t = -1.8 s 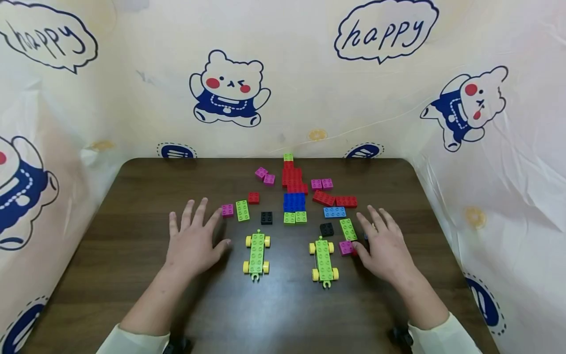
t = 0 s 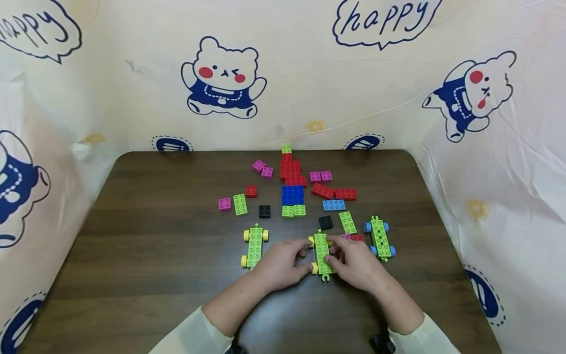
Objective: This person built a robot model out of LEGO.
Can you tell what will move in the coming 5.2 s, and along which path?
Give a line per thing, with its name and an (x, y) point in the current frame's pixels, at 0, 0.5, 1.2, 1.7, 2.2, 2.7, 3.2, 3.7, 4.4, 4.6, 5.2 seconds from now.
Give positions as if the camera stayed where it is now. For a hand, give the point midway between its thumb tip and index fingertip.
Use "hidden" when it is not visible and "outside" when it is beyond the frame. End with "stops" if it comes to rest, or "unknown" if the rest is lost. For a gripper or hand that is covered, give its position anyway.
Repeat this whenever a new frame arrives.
green car base with yellow wheels: (323, 255) (315, 256) (300, 253) stops
magenta square brick: (346, 238) (346, 238) (346, 238) (346, 238) (346, 238) (346, 238) (344, 240) (342, 239) (323, 239) (317, 238) (305, 239)
left hand: (302, 256) (299, 260) (285, 257) stops
right hand: (315, 249) (309, 250) (294, 247) (306, 247) (322, 244) (332, 240) (333, 239) (331, 240) (312, 240) (307, 239) (294, 241)

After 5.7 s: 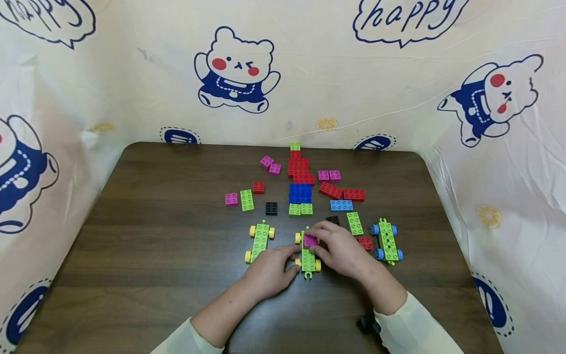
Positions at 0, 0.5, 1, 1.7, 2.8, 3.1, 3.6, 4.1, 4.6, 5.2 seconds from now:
lime green rectangular brick: (355, 223) (355, 223) (355, 223) (355, 223) (355, 223) (354, 222) (354, 221) (350, 221) (337, 226) (318, 234)
right hand: (297, 242) (296, 243) (296, 244) (303, 242) (336, 223) (341, 222) (344, 222) (342, 221) (326, 225) (307, 234)

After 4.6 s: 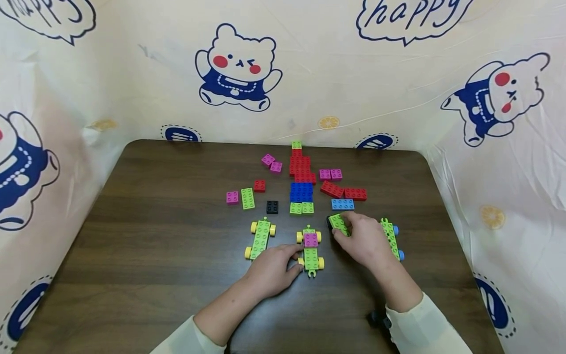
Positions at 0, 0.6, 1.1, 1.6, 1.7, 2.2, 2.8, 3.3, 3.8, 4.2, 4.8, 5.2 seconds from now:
lime green rectangular brick: (339, 225) (320, 234) (314, 236) stops
right hand: (328, 224) (309, 233) (301, 235) (297, 238) (297, 239) (296, 239) (296, 240) (302, 237) (315, 235) (325, 236) (341, 240) (351, 243)

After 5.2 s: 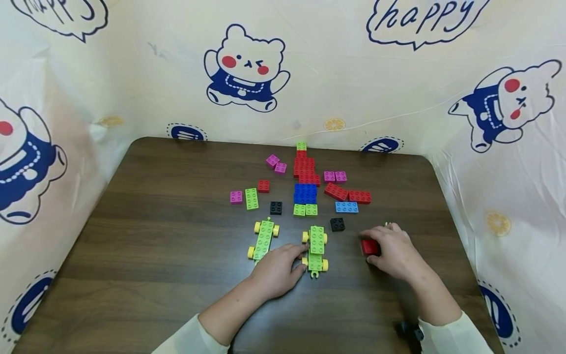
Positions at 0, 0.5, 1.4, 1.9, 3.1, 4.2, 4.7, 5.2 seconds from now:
red square brick: (370, 247) (366, 241) (339, 230) (328, 229) (319, 231) stops
left hand: (299, 257) (300, 257) (300, 258) (300, 257) (300, 259) (300, 260) (294, 258) (274, 248)
right hand: (354, 246) (354, 242) (324, 230) (314, 230) (305, 234) (308, 234) (298, 233) (276, 235)

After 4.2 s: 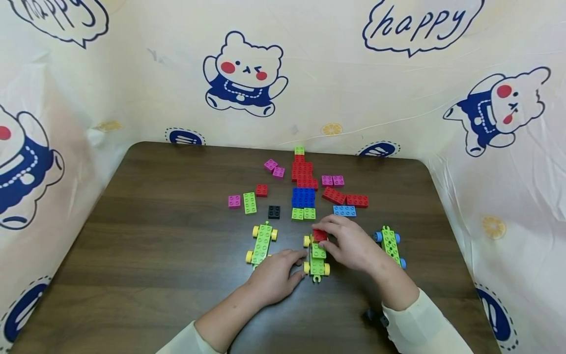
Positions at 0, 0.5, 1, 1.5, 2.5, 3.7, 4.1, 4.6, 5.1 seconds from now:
magenta square brick: (234, 202) (234, 202) (234, 202) (234, 202) (234, 202) (234, 202) (234, 200) (234, 205) (243, 220)
left hand: (299, 264) (293, 262) (273, 251) (250, 243) (249, 247) (222, 203) (224, 201) (224, 207) (234, 224)
right hand: (307, 237) (297, 237) (275, 238) (261, 243) (257, 252) (260, 258) stops

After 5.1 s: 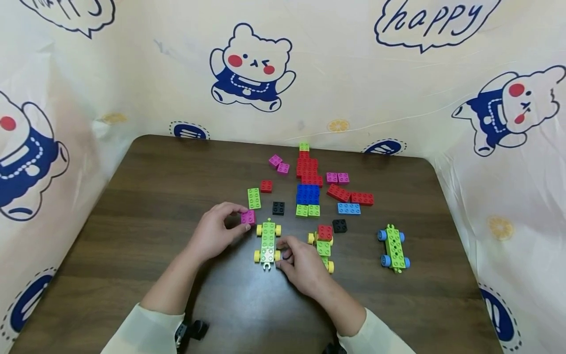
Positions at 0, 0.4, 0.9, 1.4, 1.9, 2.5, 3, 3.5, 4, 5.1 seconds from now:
magenta square brick: (248, 216) (256, 227) (259, 227) (262, 229) (266, 233) stops
left hand: (239, 220) (247, 230) (251, 229) (253, 231) (257, 234) (259, 236) (259, 236) (247, 212) (243, 200) (238, 209)

